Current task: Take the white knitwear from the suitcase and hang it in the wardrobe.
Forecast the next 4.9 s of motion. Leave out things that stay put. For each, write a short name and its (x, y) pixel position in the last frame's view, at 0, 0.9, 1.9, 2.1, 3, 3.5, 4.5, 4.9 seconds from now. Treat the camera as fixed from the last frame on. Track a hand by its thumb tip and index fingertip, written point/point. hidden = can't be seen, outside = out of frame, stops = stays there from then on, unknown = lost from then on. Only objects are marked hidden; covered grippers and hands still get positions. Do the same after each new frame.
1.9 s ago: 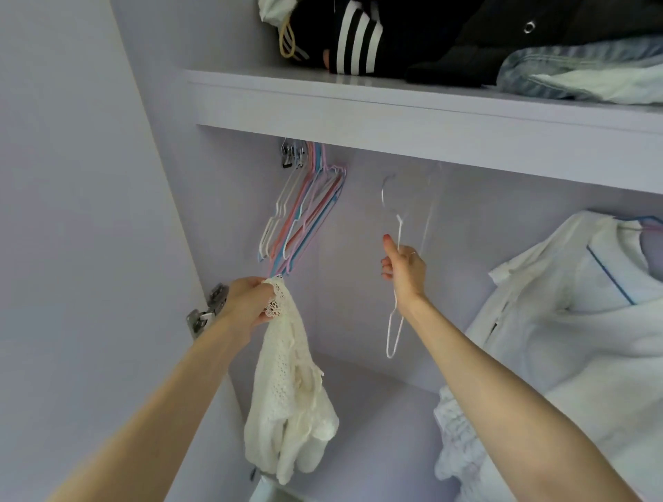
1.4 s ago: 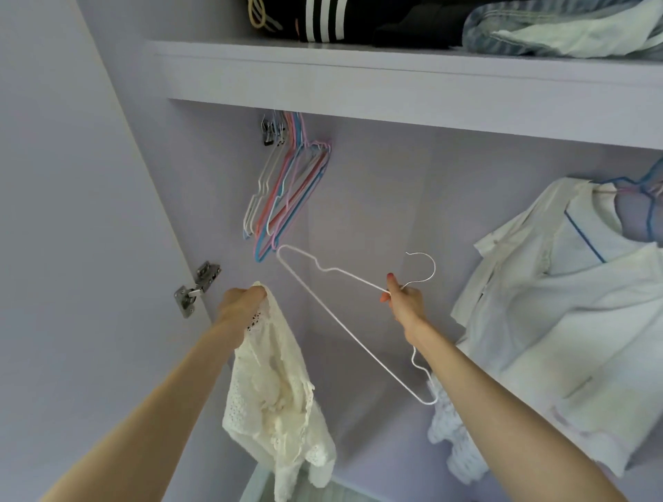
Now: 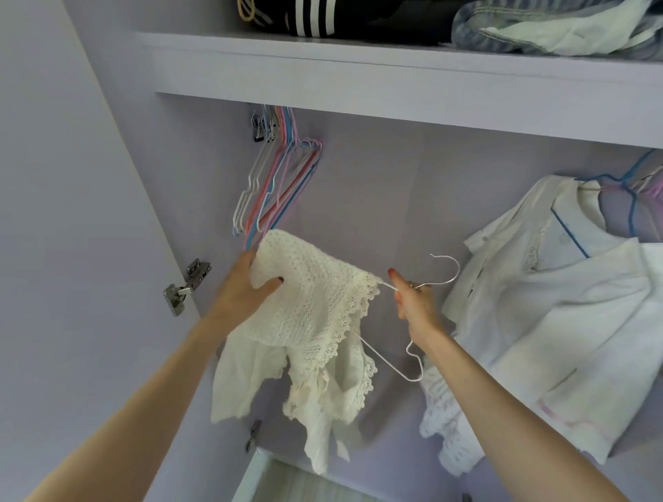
white knit cardigan: (306, 331) (307, 331) (279, 330) (287, 335) (331, 358) (327, 341) (356, 333) (344, 336)
white wire hanger: (388, 316) (374, 304) (313, 199) (297, 205) (333, 271) (337, 271) (363, 244) (356, 243)
left hand: (279, 278)/(264, 253) (319, 266)/(309, 254) (266, 193)/(264, 218) (249, 207)/(256, 212) (304, 260)/(308, 267) (307, 262)/(309, 277) (277, 235)/(278, 231) (282, 244)/(286, 251)
right hand: (389, 272)/(411, 293) (377, 250)/(372, 280) (342, 322)/(342, 325) (376, 314)/(377, 321) (425, 267)/(429, 271) (414, 227)/(408, 248) (413, 243)/(411, 255) (420, 245)/(412, 252)

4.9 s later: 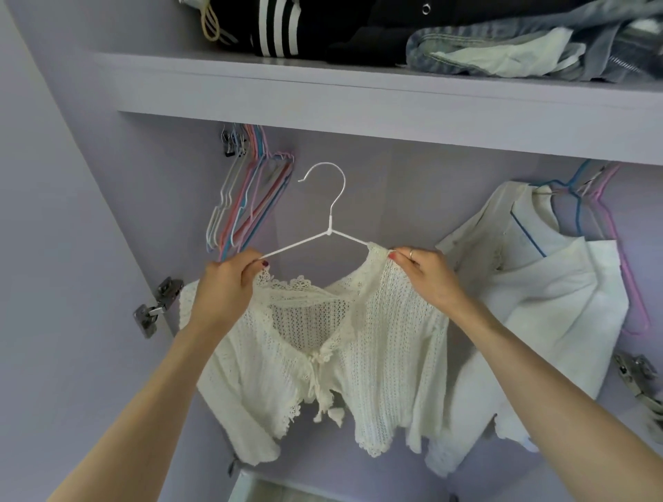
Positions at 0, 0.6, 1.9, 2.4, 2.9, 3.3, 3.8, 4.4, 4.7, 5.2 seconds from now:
white knit cardigan: (321, 347) (314, 337) (340, 347) (335, 343) (362, 352) (446, 357) (502, 295) (510, 296) (518, 306) (538, 305)
white wire hanger: (329, 254) (336, 254) (350, 258) (354, 258) (376, 265) (449, 239) (564, 182) (579, 192) (593, 201) (588, 202)
left hand: (255, 258)/(260, 265) (262, 252)/(268, 254) (260, 270)/(271, 278) (265, 256)/(277, 266) (291, 267)/(305, 276) (362, 246)/(381, 227) (429, 180)/(464, 120) (418, 183)/(466, 119) (417, 186)/(465, 119) (434, 215)/(464, 150)
right hand: (391, 253)/(384, 260) (389, 267)/(412, 279) (466, 285)/(482, 298) (443, 278)/(441, 250) (452, 298)/(450, 293) (540, 275)/(537, 286) (567, 226)/(567, 223) (590, 250)/(575, 258) (606, 257)/(609, 265) (607, 276)/(610, 282)

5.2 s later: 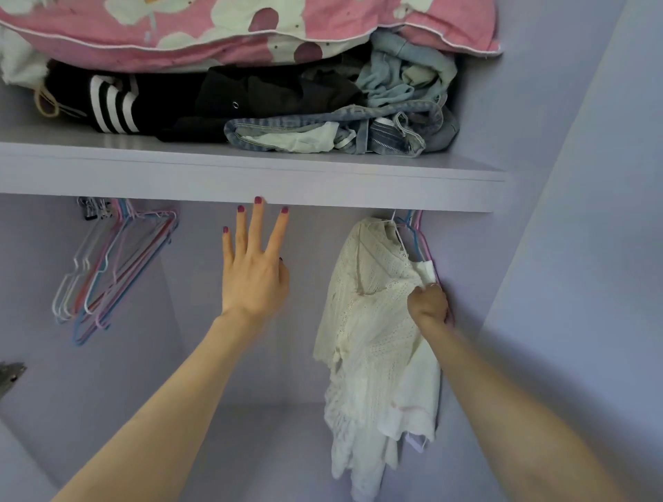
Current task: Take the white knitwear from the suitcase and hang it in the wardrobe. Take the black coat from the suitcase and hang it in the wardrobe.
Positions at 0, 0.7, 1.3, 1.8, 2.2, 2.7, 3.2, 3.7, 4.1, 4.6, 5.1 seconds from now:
left hand: (271, 260)/(280, 207) outside outside outside outside outside outside outside outside outside (173, 484)/(202, 477)
right hand: (421, 289)/(428, 292) outside outside outside outside outside outside unknown

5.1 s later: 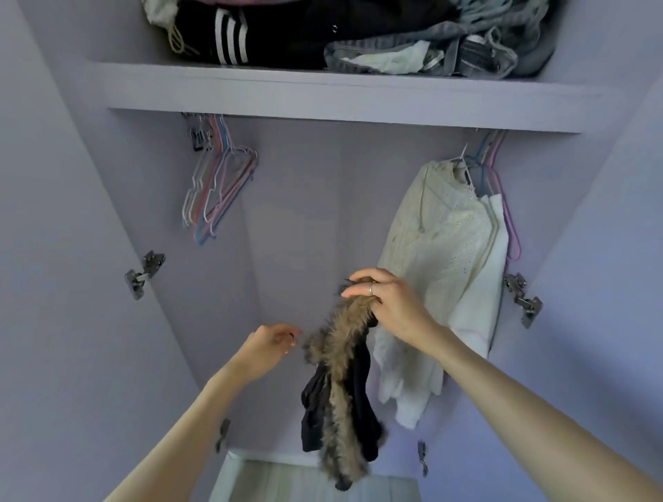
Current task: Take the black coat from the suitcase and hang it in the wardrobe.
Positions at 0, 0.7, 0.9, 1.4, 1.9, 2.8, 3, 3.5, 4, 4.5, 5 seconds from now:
black fur-trimmed coat: (342, 383) (318, 301) (300, 309) (278, 299) (281, 287) (169, 292) (182, 289) (205, 293) (245, 337) (271, 364) (260, 371)
light pink hanger: (228, 191) (228, 191) (228, 191) (228, 191) (228, 191) (229, 183) (247, 181) (284, 200) (327, 307) (338, 322) (353, 351)
left hand: (278, 342)/(299, 340) (307, 277)/(303, 275) (283, 249)/(291, 237) (266, 243)/(279, 227) (213, 265)/(225, 260) (159, 260)/(167, 253) (166, 257)/(173, 250) (194, 251)/(197, 243) (220, 290)/(222, 288) (244, 323)/(250, 323) (239, 327)/(237, 329)
right hand: (378, 297)/(344, 292) (357, 229)/(339, 216) (358, 263)/(335, 249) (335, 247)/(322, 250) (326, 237)/(324, 230) (213, 189)/(214, 193) (241, 178)/(233, 181) (280, 194)/(276, 194) (346, 279)/(329, 297) (362, 297)/(361, 318) (368, 324)/(372, 343)

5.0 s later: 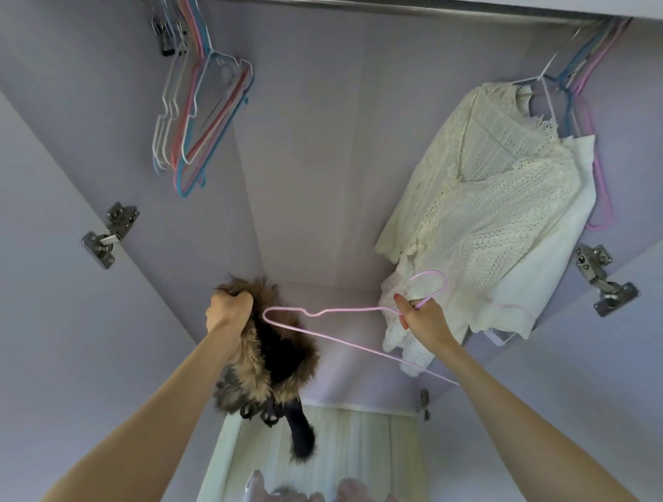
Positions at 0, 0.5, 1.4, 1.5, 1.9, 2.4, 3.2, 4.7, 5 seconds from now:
black fur-trimmed coat: (269, 357) (280, 322) (263, 294) (259, 289) (268, 293) (296, 286) (306, 287) (358, 272) (422, 258)
light pink hanger: (378, 329) (339, 313) (311, 193) (298, 183) (262, 213) (287, 233) (295, 227) (346, 193) (433, 157)
left hand: (240, 301)/(238, 301) (302, 274)/(296, 261) (285, 174)/(281, 187) (264, 148)/(264, 180) (225, 191)/(224, 217) (268, 210)/(261, 229) (287, 207)/(282, 223) (289, 198)/(277, 175) (331, 125)/(349, 96)
right hand: (397, 297)/(404, 324) (338, 250)/(341, 298) (309, 278)/(318, 250) (308, 281)/(310, 262) (353, 242)/(351, 243) (382, 221)/(378, 221) (342, 210)/(341, 203) (434, 211)/(455, 227) (491, 194)/(498, 199)

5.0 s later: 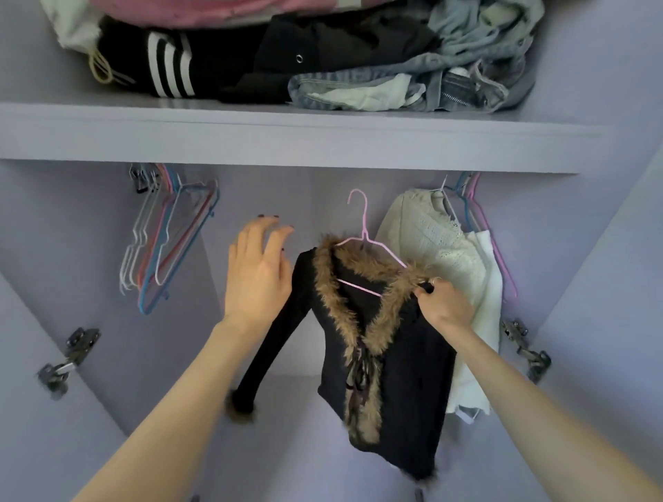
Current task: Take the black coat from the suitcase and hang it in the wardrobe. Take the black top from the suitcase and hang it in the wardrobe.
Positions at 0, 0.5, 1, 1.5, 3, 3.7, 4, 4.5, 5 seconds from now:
black fur-trimmed coat: (373, 347) (408, 292) (421, 299) (424, 314) hidden hidden hidden hidden hidden
light pink hanger: (365, 261) (416, 200) (454, 206) (452, 205) hidden hidden hidden hidden hidden
left hand: (273, 252)/(285, 230) (318, 200)/(332, 147) (308, 200)/(328, 145) (334, 278)/(334, 241) outside outside outside outside outside
right hand: (419, 284)/(426, 286) (440, 234)/(444, 237) (461, 250)/(460, 256) (467, 285)/(477, 284) outside outside outside outside outside

